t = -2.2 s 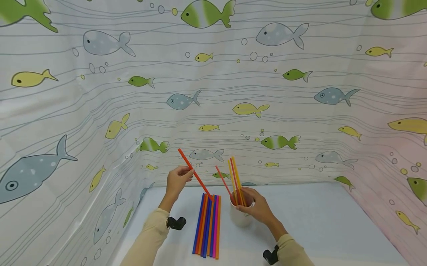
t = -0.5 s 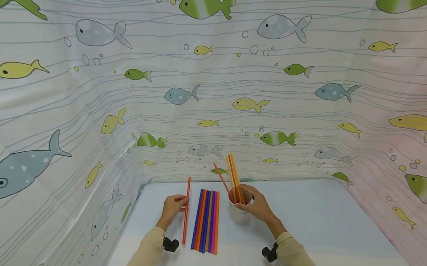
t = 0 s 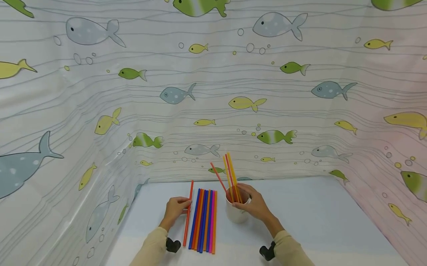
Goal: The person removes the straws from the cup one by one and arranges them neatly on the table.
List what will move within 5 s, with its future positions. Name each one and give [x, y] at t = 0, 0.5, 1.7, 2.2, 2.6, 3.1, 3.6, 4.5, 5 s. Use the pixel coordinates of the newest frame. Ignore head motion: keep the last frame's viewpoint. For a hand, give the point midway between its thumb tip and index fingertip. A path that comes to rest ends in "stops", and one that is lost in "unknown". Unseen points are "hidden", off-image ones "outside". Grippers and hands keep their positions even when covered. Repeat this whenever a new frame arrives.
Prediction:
left hand: [186, 202] [188, 204] [189, 206] [189, 207] [194, 194] [220, 190] [232, 184] [237, 187] [236, 188]
right hand: [231, 195] [231, 195] [231, 195] [231, 195] [230, 195] [235, 188] [244, 188] [241, 179] [240, 179]

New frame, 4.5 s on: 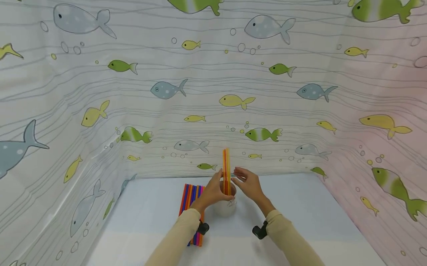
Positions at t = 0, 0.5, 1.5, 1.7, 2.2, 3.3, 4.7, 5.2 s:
thin yellow straw: hidden hidden [228, 175] [228, 175] [227, 176] [238, 156] [246, 190] [245, 200]
right hand: [229, 174] [228, 174] [227, 176] [226, 176] [225, 177] [237, 153] [243, 185] [242, 193]

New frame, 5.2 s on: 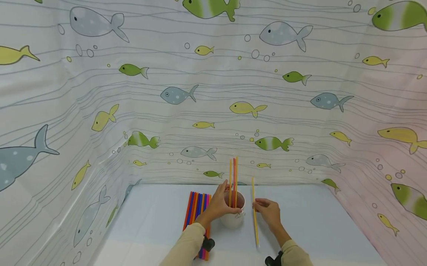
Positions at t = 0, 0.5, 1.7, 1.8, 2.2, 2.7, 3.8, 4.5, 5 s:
thin yellow straw: [255, 211] [254, 219] [254, 223] stops
right hand: [251, 203] [250, 209] [249, 214] [248, 214] [249, 214] [250, 207] [233, 182] stops

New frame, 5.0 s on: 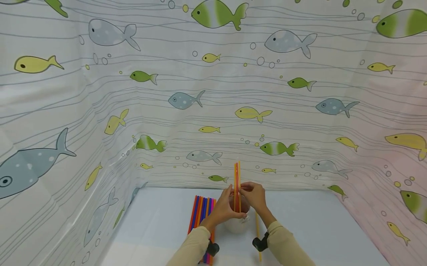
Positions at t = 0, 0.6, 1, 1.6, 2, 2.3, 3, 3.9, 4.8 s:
thin yellow straw: [239, 188] [244, 180] [252, 162] [264, 178] [264, 201] [264, 211] [263, 222] [262, 228] [262, 230]
right hand: [236, 188] [241, 176] [250, 158] [261, 175] [261, 193] [260, 202] [259, 214] [258, 220] [259, 221]

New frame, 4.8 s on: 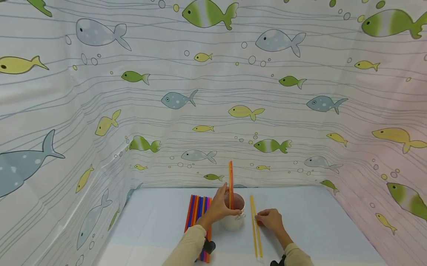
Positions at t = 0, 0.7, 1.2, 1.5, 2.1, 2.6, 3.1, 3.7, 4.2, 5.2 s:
thin red straw: hidden hidden [231, 187] [231, 187] [231, 187] [232, 187] [233, 187] [235, 184] [240, 174] [259, 173]
right hand: [254, 218] [250, 197] [235, 184] [231, 186] [229, 187] [229, 187] [229, 187] [231, 182] [237, 172] [257, 167]

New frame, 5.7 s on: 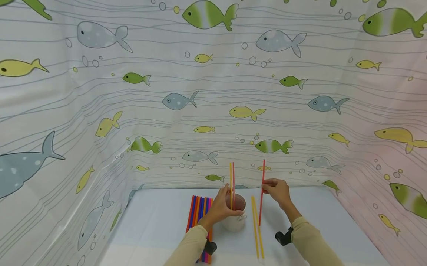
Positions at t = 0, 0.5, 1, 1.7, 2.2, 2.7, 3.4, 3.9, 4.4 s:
thin red straw: [262, 192] [263, 208] [264, 219] [263, 226] stops
right hand: [260, 184] [260, 199] [261, 209] [259, 216] [259, 218] [258, 218] [261, 207] [247, 188] [234, 185]

